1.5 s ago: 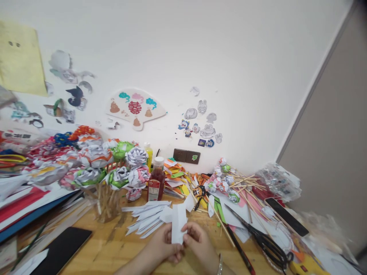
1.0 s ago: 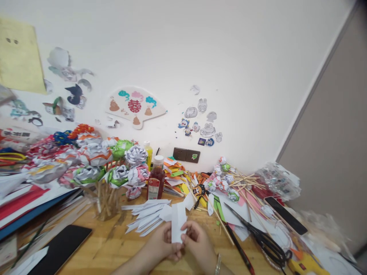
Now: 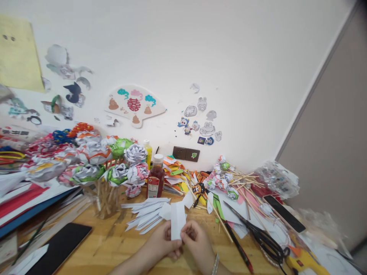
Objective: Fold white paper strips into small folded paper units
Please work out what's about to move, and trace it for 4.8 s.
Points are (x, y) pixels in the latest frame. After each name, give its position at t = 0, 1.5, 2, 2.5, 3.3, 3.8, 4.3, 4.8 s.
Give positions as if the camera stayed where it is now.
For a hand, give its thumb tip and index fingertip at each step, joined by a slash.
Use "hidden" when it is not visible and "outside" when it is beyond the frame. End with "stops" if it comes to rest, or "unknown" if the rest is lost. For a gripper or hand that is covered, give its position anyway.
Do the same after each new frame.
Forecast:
white folded paper strip: (178, 221) (181, 226) (178, 248) (185, 249) (185, 253) stops
left hand: (186, 242)/(183, 231) (173, 217)/(170, 218) (177, 227)/(172, 236) (179, 228)/(175, 240) (181, 230)/(176, 243) (182, 230)/(177, 244) stops
right hand: (183, 234)/(183, 234) (182, 233)/(182, 223) (181, 238)/(179, 229) (183, 232)/(180, 224) (183, 233)/(181, 230) stops

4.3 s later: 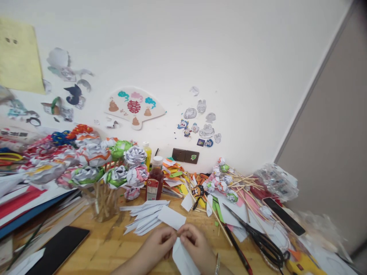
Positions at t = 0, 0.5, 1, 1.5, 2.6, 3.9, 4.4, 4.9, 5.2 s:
white folded paper strip: (185, 258) (185, 259) (184, 259) (184, 259) (181, 258) (180, 223) (176, 218) (178, 222) (180, 226)
left hand: (180, 235)/(174, 249) (179, 235)/(175, 250) (179, 234)/(175, 248) (177, 231)/(173, 247) (178, 236)/(174, 247) (180, 231)/(177, 243) (178, 227)/(178, 232) (179, 230)/(178, 238) (182, 235)/(182, 243)
right hand: (180, 238)/(178, 235) (180, 239)/(179, 234) (178, 245)/(178, 233) (180, 238)/(179, 239) (181, 236)/(182, 247) (184, 230)/(183, 230) (182, 242)/(179, 224) (182, 241)/(186, 212) (183, 236)/(187, 211)

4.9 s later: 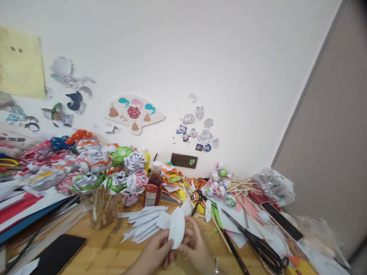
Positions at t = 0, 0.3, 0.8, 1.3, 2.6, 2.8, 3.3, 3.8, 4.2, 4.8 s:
left hand: (178, 236)/(177, 245) (181, 241)/(181, 250) (185, 250)/(186, 252) (183, 251)/(186, 253) (182, 251)/(184, 251) (181, 242)/(181, 252) (182, 242)/(180, 253) (185, 250)/(184, 255) (181, 250)/(182, 253) (181, 248)/(183, 246)
right hand: (181, 248)/(185, 218) (182, 242)/(186, 217) (179, 244)/(185, 217) (182, 237)/(185, 218) (177, 243)/(184, 220) (179, 243)/(185, 219) (177, 250)/(179, 223) (178, 245)/(182, 222) (183, 237)/(181, 222) (180, 241)/(182, 223)

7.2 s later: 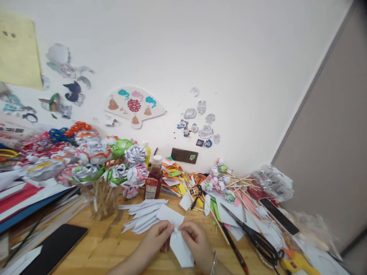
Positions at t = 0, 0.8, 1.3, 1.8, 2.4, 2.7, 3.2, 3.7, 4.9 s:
white folded paper strip: (181, 247) (182, 252) (182, 255) (183, 254) (184, 255) (184, 255) (185, 259) (184, 256) (178, 230)
left hand: (176, 224)/(171, 238) (179, 230)/(174, 242) (179, 232)/(176, 244) (179, 232)/(174, 247) (179, 236)/(174, 248) (178, 237)/(175, 248) (178, 236)/(176, 249) (178, 236)/(174, 246) (173, 221)/(170, 223)
right hand: (182, 232)/(179, 231) (178, 236)/(179, 235) (180, 231)/(181, 240) (180, 233)/(180, 240) (179, 234)/(179, 236) (179, 235)/(179, 232) (179, 236)/(179, 223) (180, 233)/(181, 218) (187, 222)/(188, 224)

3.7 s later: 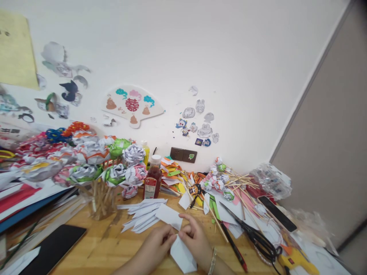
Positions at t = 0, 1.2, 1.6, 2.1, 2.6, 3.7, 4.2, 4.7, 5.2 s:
white folded paper strip: (183, 254) (177, 229) (177, 229) (175, 235) (175, 234) (176, 236) (175, 237) (178, 240) (178, 240)
left hand: (177, 234)/(174, 245) (172, 220)/(169, 222) (171, 221)/(169, 224) (175, 229)/(176, 227) (174, 221)/(175, 228) (177, 229)/(175, 231) (177, 228)/(175, 232) (179, 234)/(177, 236) (178, 233)/(173, 239)
right hand: (179, 232)/(180, 217) (186, 221)/(187, 222) (187, 222)/(187, 224) (184, 226)/(185, 227) (185, 226)/(185, 227) (183, 225)/(183, 228) (183, 227)/(182, 228) (180, 232)/(179, 233) (181, 231)/(180, 233)

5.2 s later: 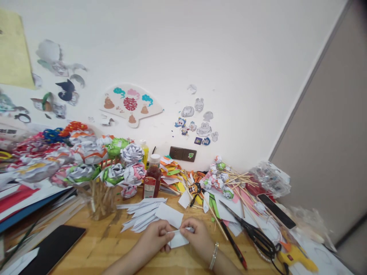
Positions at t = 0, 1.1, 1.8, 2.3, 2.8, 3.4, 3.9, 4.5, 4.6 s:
white folded paper strip: (178, 239) (178, 238) (178, 234) (177, 237) (177, 237) (175, 246) (174, 251) (177, 227) (174, 224)
left hand: (178, 232)/(173, 238) (177, 232)/(175, 238) (176, 227)/(172, 237) (177, 230)/(173, 238) (177, 229)/(173, 238) (178, 236)/(174, 244) (180, 239)/(176, 248) (174, 221)/(170, 230) (172, 219)/(170, 225)
right hand: (181, 230)/(180, 232) (185, 224)/(183, 222) (189, 218)/(189, 214) (187, 221)/(188, 214) (186, 221)/(188, 215) (179, 236)/(178, 225) (179, 238)/(177, 232) (191, 214)/(189, 213) (189, 216)/(186, 217)

